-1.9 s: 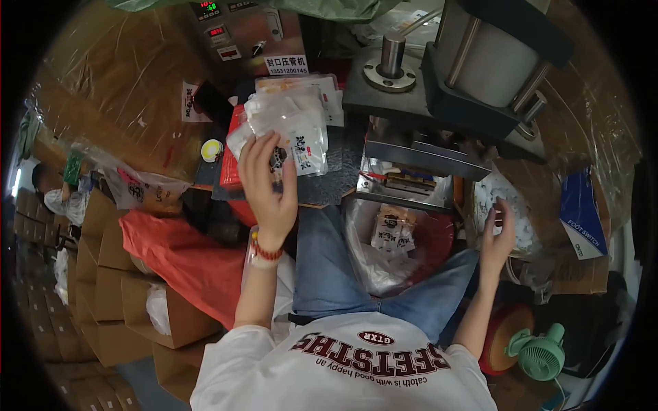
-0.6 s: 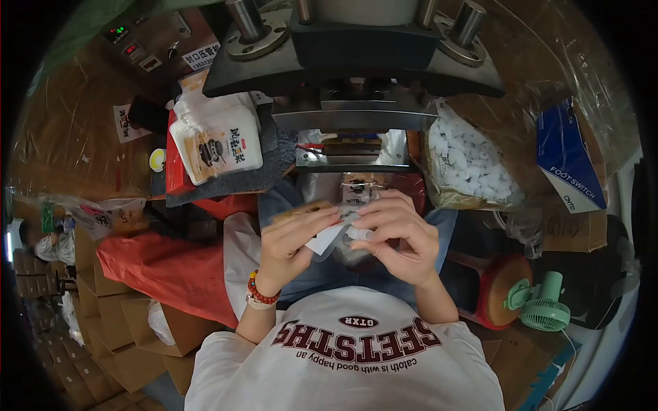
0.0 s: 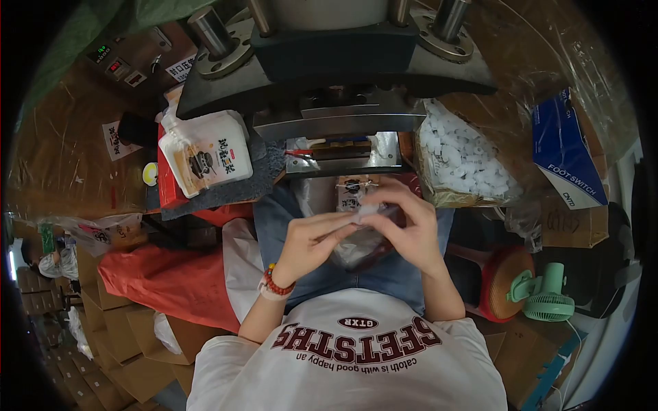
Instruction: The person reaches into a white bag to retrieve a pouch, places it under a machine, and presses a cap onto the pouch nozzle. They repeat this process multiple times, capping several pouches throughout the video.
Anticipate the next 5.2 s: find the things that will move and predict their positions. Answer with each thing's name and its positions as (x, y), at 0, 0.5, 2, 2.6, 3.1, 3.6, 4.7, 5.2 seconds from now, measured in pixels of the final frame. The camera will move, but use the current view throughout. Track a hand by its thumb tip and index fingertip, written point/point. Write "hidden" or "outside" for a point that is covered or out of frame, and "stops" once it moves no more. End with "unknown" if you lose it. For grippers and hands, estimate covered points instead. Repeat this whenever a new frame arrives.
printed plastic pouch: (342, 219) (345, 188) hidden hidden hidden hidden hidden hidden
printed plastic pouch: (211, 161) (211, 161) (341, 190) (336, 179) hidden hidden hidden hidden
printed plastic pouch: hidden hidden (210, 162) (261, 196) (345, 202) (344, 189) hidden hidden
printed plastic pouch: hidden hidden hidden (211, 166) (211, 166) (208, 167) (334, 195) (323, 215)
printed plastic pouch: hidden hidden hidden hidden hidden hidden (208, 164) (226, 187)
white plastic spout cap: hidden hidden hidden (317, 197) (343, 152) hidden hidden hidden
left hand: (344, 230)/(354, 218) (334, 161)/(339, 172) (326, 161)/(331, 162) (267, 218)/(277, 198) (336, 177)/(344, 184) (254, 181)/(235, 160) (337, 158)/(344, 159) (239, 210)/(245, 189)
right hand: (364, 237)/(367, 212) (434, 158)/(437, 146) (431, 157)/(433, 143) (337, 214)/(323, 196) (425, 162)/(434, 142) (433, 151)/(435, 145) (432, 157)/(437, 143) (438, 149)/(443, 141)

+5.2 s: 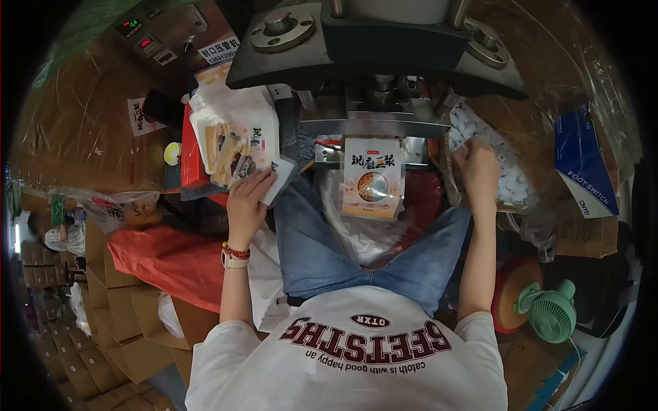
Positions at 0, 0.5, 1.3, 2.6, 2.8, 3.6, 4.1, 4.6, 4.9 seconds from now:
printed plastic pouch: (254, 171) (272, 174) (362, 199) (373, 181) (374, 182) hidden hidden hidden hidden
printed plastic pouch: hidden (239, 144) (239, 144) (239, 144) (240, 145) (342, 191) (379, 193) (377, 170) (380, 180)
printed plastic pouch: hidden hidden hidden hidden hidden (243, 144) (243, 144) (243, 144) (252, 160)
left hand: (264, 195)/(273, 175) (285, 191)/(296, 168) (356, 209)/(368, 196) (359, 159)/(359, 164) (280, 176)/(252, 143) (338, 204)/(346, 190) (364, 213)/(368, 198) (364, 159)/(367, 161) (263, 189)/(261, 166)
right hand: (464, 152)/(469, 144) (463, 155)/(465, 147) (383, 198)/(383, 180) (460, 162)/(462, 154) (467, 158)/(469, 148) (413, 202)/(414, 180) (394, 209)/(382, 185) (459, 162)/(461, 151) (470, 158)/(472, 152)

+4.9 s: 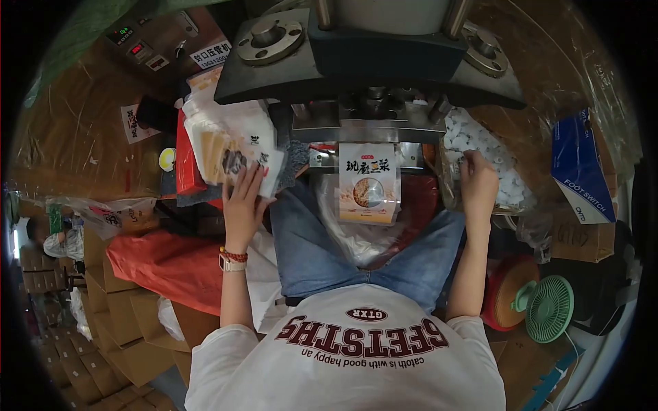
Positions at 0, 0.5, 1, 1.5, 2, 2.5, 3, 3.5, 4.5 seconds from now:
printed plastic pouch: (246, 166) (294, 191) (316, 199) (326, 203) (371, 208) (366, 183) (366, 183) hidden hidden
printed plastic pouch: hidden (237, 154) (237, 154) (237, 154) (237, 154) (236, 151) (283, 197) (325, 202) (367, 211)
white plastic spout cap: hidden hidden hidden (393, 221) (373, 156) (370, 150) (367, 143) hidden hidden
white plastic spout cap: hidden hidden hidden hidden hidden hidden hidden (460, 161) (387, 197)
left hand: (259, 195)/(256, 172) (299, 210)/(308, 190) (318, 218)/(329, 199) (325, 226)/(341, 205) (366, 184)/(371, 191) (282, 167)/(263, 144) (287, 214)/(294, 197) (322, 221)/(337, 203) (371, 222)/(370, 221)
right hand: (466, 161)/(468, 155) (453, 159)/(456, 154) (453, 156)/(453, 147) (385, 230)/(394, 206) (440, 180)/(453, 153) (456, 156)/(459, 146) (457, 161)/(459, 150) (454, 171)/(459, 161) (385, 203)/(386, 178)

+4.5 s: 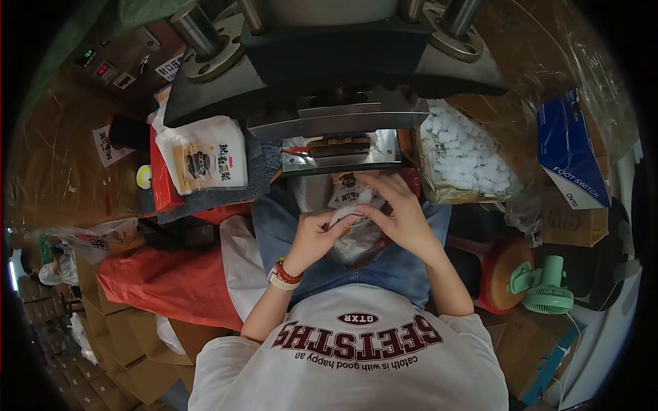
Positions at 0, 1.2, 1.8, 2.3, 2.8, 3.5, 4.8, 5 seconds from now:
printed plastic pouch: (344, 214) (337, 176) hidden hidden hidden hidden hidden hidden
printed plastic pouch: (209, 164) (269, 211) (341, 190) (336, 188) (336, 188) hidden hidden hidden
printed plastic pouch: hidden (205, 167) (205, 167) (205, 167) (276, 214) (343, 188) hidden hidden
printed plastic pouch: hidden hidden hidden hidden (206, 169) (206, 169) (341, 192) (339, 207)
white plastic spout cap: hidden (316, 220) (339, 139) (338, 146) (336, 156) hidden hidden hidden
left hand: (351, 222)/(350, 221) (276, 224)/(286, 207) (338, 156)/(343, 159) (245, 180)/(216, 153) (277, 229)/(288, 210) (332, 166)/(336, 166) (337, 163)/(345, 168) (316, 168)/(311, 158)
right hand: (362, 203)/(361, 178) (324, 227)/(319, 211) (455, 153)/(456, 141) (444, 153)/(443, 138) (331, 233)/(329, 221) (433, 155)/(432, 144) (440, 151)/(442, 131) (435, 159)/(440, 139)

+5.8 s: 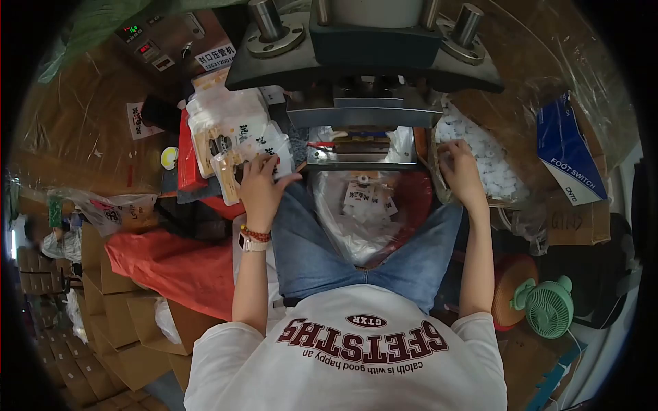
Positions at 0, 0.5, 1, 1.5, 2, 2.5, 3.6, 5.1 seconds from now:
printed plastic pouch: (254, 167) (291, 181) (366, 207) (362, 162) (362, 162) hidden hidden hidden
printed plastic pouch: hidden (250, 163) (250, 163) (250, 163) (296, 196) (362, 195) (360, 164) hidden
printed plastic pouch: hidden (232, 139) (232, 139) (232, 139) (232, 139) (232, 139) (308, 196) hidden
printed plastic pouch: hidden hidden hidden hidden hidden hidden (234, 141) (311, 201)
white plastic spout cap: hidden (413, 183) (368, 165) hidden hidden hidden hidden hidden
white plastic spout cap: hidden hidden hidden hidden (339, 194) (364, 147) (361, 136) hidden
left hand: (285, 175)/(274, 155) (288, 206)/(302, 182) (359, 199)/(360, 203) (327, 166)/(318, 157) (290, 218)/(305, 193) (360, 185)/(364, 191) (312, 221)/(325, 202) (320, 218)/(330, 202)
right hand: (446, 161)/(442, 149) (413, 188)/(417, 173) (401, 175)/(409, 156) (449, 156)/(451, 144) (347, 212)/(344, 190) (440, 172)/(450, 145) (352, 226)/(352, 183) (354, 228)/(342, 209)

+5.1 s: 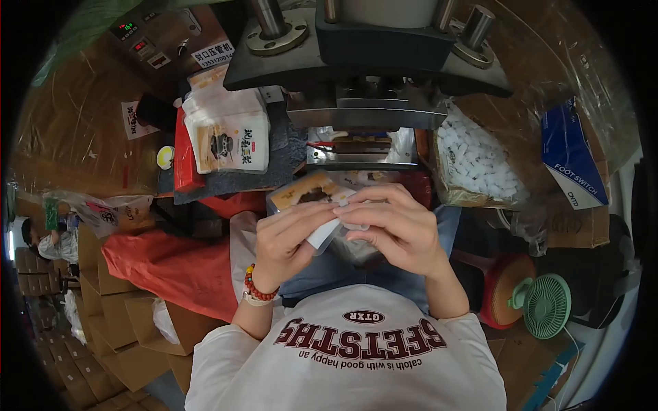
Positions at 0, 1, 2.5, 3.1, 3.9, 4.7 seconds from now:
printed plastic pouch: (314, 206) (366, 176) hidden hidden hidden hidden
printed plastic pouch: (231, 146) (248, 173) (364, 176) hidden hidden hidden
printed plastic pouch: hidden (231, 139) (249, 181) (360, 216) (363, 175) hidden
printed plastic pouch: hidden hidden (233, 146) (233, 146) (244, 181) (366, 186)
white plastic spout cap: hidden hidden (438, 146) (368, 170) hidden hidden
white plastic spout cap: hidden hidden hidden hidden (407, 183) (364, 138)
left hand: (321, 221)/(332, 206) (254, 202)/(260, 181) (253, 206)/(256, 187) (358, 207)/(359, 204) (254, 203)/(257, 183) (362, 162)/(367, 165)
right hand: (357, 233)/(346, 214) (440, 165)/(441, 156) (437, 162)/(445, 140) (397, 180)/(401, 154) (400, 193)/(407, 169) (453, 153)/(466, 135)

